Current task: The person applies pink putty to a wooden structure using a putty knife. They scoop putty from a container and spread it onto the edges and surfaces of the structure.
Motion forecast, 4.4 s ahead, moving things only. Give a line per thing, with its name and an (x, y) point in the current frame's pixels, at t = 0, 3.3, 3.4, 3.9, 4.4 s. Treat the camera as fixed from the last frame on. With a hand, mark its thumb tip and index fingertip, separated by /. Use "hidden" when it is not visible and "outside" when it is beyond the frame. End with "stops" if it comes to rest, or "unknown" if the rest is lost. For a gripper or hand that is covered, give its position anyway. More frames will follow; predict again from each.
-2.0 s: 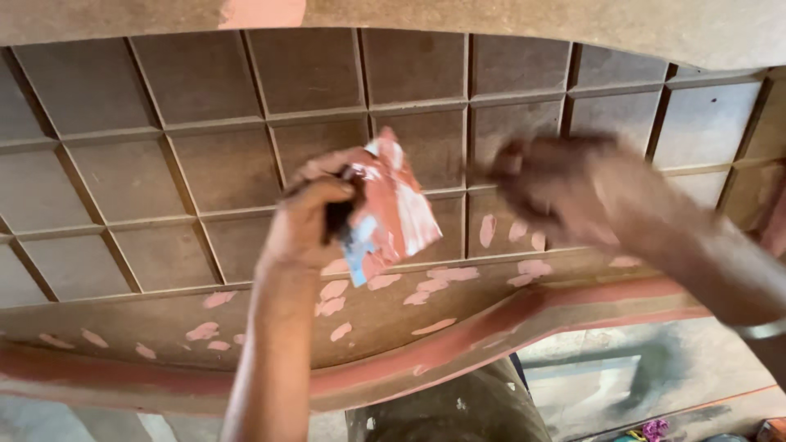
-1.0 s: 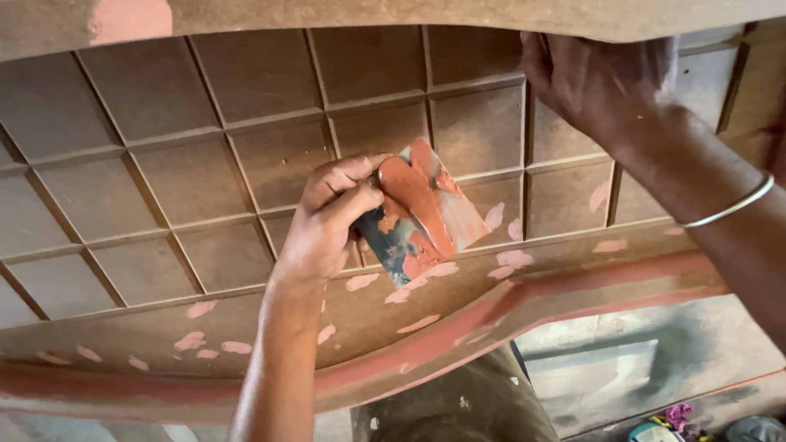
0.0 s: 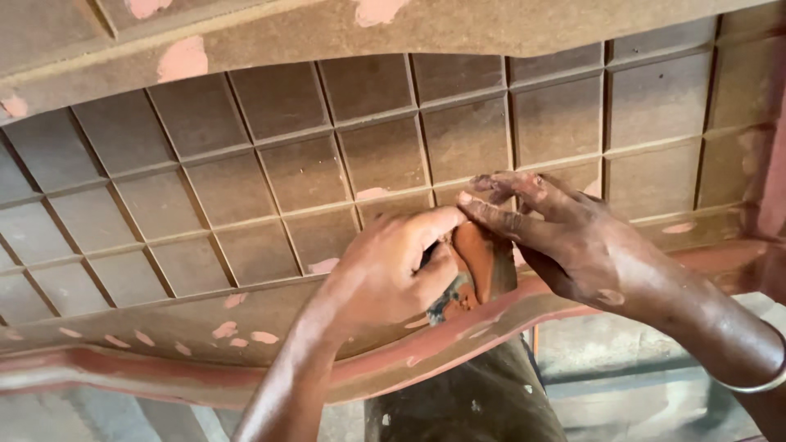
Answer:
metal putty knife with pink putty: (470, 268) (454, 238) (458, 242) (439, 195) (438, 210)
left hand: (446, 261)/(471, 230) (423, 210)/(445, 197) (429, 213)/(454, 200) (405, 171)/(426, 153) (406, 187)/(429, 169)
right hand: (518, 252)/(466, 199) (597, 99)/(569, 82) (587, 156)/(540, 133) (581, 179)/(562, 139) (538, 65)/(562, 38)

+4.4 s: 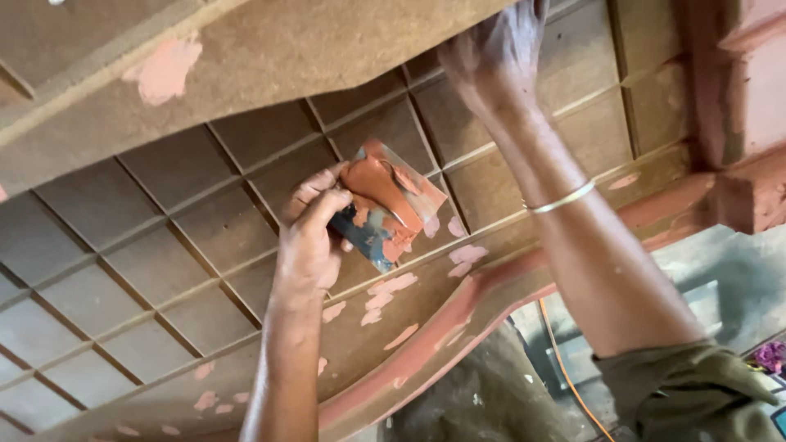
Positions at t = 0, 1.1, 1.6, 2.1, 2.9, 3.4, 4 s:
metal putty knife with pink putty: (382, 205) (419, 208) (402, 213) (407, 215) (430, 227) (433, 226) (460, 228)
left hand: (343, 190)/(364, 166) (378, 193)/(396, 169) (363, 192)/(377, 166) (366, 196)/(375, 172) (392, 201)/(409, 178) (399, 202)/(419, 182) (421, 193)/(440, 171)
right hand: (452, 33)/outside outside (534, 148)/(480, 136) unknown

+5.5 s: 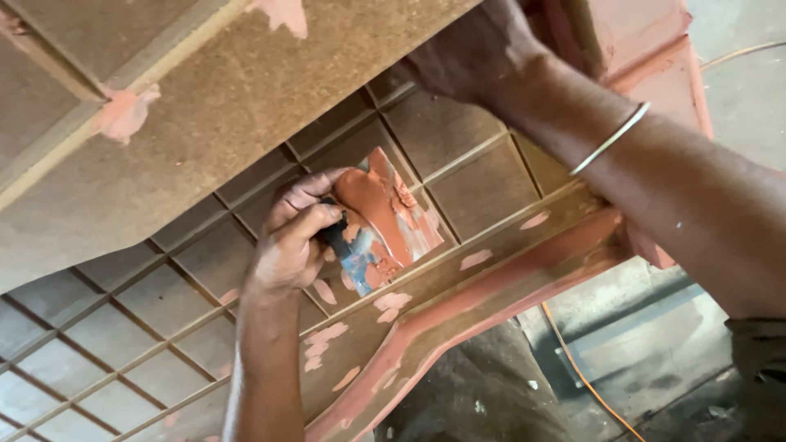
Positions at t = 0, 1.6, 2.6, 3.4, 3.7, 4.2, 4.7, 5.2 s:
metal putty knife with pink putty: (382, 223) (382, 238) (408, 278) outside outside outside outside outside
left hand: (334, 211)/(358, 175) (342, 226)/(366, 197) (365, 273)/(384, 241) outside outside outside unknown

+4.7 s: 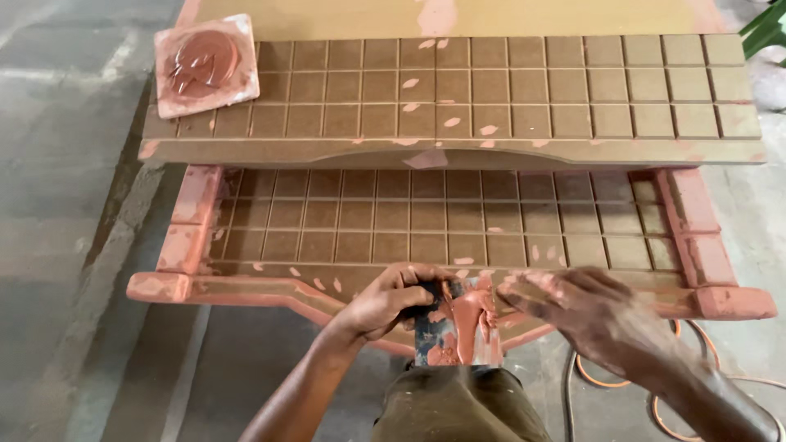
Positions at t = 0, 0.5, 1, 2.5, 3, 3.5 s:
metal putty knife with pink putty: (457, 323) (458, 357) (472, 358) (445, 323) (358, 325) (330, 313)
left hand: (433, 298)/(461, 284) (431, 330)/(459, 316) (446, 333)/(480, 286) (419, 309)/(427, 252) (332, 308)/(353, 293) (308, 300)/(325, 282)
right hand: (551, 316)/(500, 287) (491, 298)/(444, 291) (531, 302)/(483, 269) (481, 352)/(437, 316) (386, 306)/(353, 279) (390, 307)/(346, 291)

